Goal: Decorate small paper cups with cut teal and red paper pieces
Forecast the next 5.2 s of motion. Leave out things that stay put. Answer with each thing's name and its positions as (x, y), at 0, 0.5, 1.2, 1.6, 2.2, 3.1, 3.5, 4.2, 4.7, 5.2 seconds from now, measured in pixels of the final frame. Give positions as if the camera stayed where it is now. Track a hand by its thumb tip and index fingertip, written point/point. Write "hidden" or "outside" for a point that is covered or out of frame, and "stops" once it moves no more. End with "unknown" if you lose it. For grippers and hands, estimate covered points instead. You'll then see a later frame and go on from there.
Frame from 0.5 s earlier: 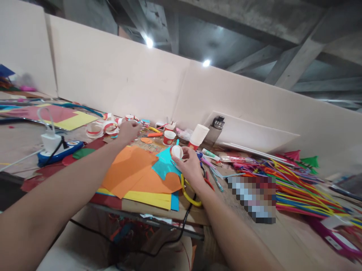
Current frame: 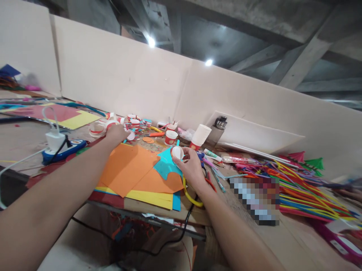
white paper cup base: (178, 154) (177, 153) (176, 154) (175, 154) (175, 155) (174, 154) (174, 155) (173, 156) (171, 158) (171, 160)
cup base with red and teal strips: (130, 135) (136, 134) (146, 131) (149, 129) (151, 131) (155, 135) (156, 135) (158, 139) stops
right hand: (174, 157)/(179, 151) (174, 157)/(179, 151) (173, 158)/(178, 151) (173, 158)/(178, 151) (172, 158)/(177, 152) (172, 159)/(176, 152) (171, 159)/(176, 152) (170, 161)/(175, 152) (168, 165)/(172, 155) (169, 167)/(172, 156)

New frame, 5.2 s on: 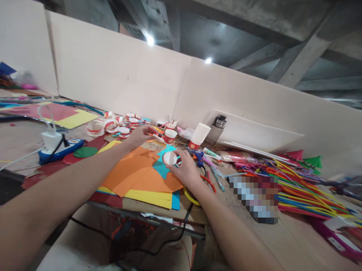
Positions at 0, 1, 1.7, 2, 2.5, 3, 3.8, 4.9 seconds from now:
cup base with red and teal strips: (158, 138) (159, 140) (159, 139) (159, 139) (159, 140) (144, 134) (126, 126) (126, 129)

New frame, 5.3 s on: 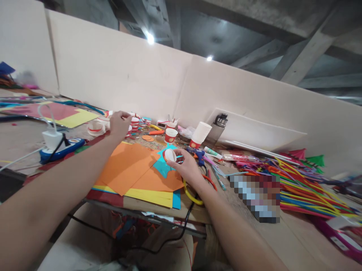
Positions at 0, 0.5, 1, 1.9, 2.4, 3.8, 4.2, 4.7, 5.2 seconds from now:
white paper cup base: (170, 156) (175, 151) (177, 150) (177, 147) (177, 149) (178, 149) (178, 150) (178, 148) (184, 144)
left hand: (131, 117)/(131, 118) (171, 140)/(177, 151) (172, 145)/(177, 151) (177, 152)/(178, 151) (175, 147)/(178, 150) (172, 142)/(177, 145) (173, 146)/(179, 141) (170, 140)/(176, 146) (166, 136)/(174, 141)
right hand: (167, 162)/(171, 154) (172, 158)/(178, 146) (174, 157)/(179, 145) (176, 154)/(183, 143) (175, 158)/(178, 145) (173, 157)/(179, 144) (173, 156)/(180, 143) (174, 155)/(179, 146) (179, 149)/(182, 145)

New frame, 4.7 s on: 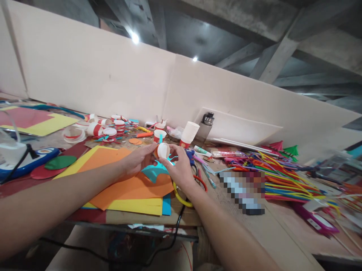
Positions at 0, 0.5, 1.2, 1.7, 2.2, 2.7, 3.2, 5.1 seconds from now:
white paper cup base: (163, 151) (169, 147) (155, 166) (152, 173) stops
orange paper circle with teal strips: hidden (156, 146) (151, 144) (151, 144) (160, 158) (162, 158) (155, 172) (156, 174)
teal-topped round cup piece: hidden hidden hidden hidden (159, 152) (156, 154) (152, 147) (165, 139)
left hand: (157, 142)/(163, 148) (152, 138)/(161, 143) (148, 134)/(155, 141) (148, 133)/(156, 141) (161, 150)/(166, 156) (158, 143)/(161, 152) (153, 138)/(152, 148) (164, 132)/(167, 138)
right hand: (161, 158)/(167, 147) (167, 151)/(170, 146) (154, 174)/(157, 164) (154, 169)/(159, 160) (163, 158)/(167, 150) (165, 155)/(170, 157) (155, 169)/(159, 162) unknown

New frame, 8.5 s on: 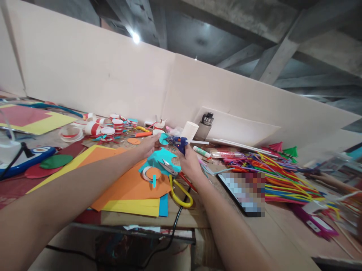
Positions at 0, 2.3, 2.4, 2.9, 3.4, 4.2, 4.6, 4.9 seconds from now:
orange paper circle with teal strips: (154, 174) (154, 174) (154, 174) (154, 174) (163, 165) (168, 153) stops
teal-topped round cup piece: (164, 139) (158, 134) (156, 133) (156, 138) (159, 142) (164, 156) hidden hidden
blue hot glue gun: (181, 142) (187, 153) (186, 152) (192, 155) stops
left hand: (163, 133)/(164, 138) (154, 128)/(159, 132) (151, 127)/(157, 131) (154, 132)/(158, 137) (157, 133)/(159, 140) (167, 144)/(167, 151) stops
right hand: (178, 151)/(179, 142) (188, 156)/(190, 154) (185, 154)/(189, 151) (153, 174)/(156, 166) (165, 159)/(168, 162) (173, 150)/(175, 150) stops

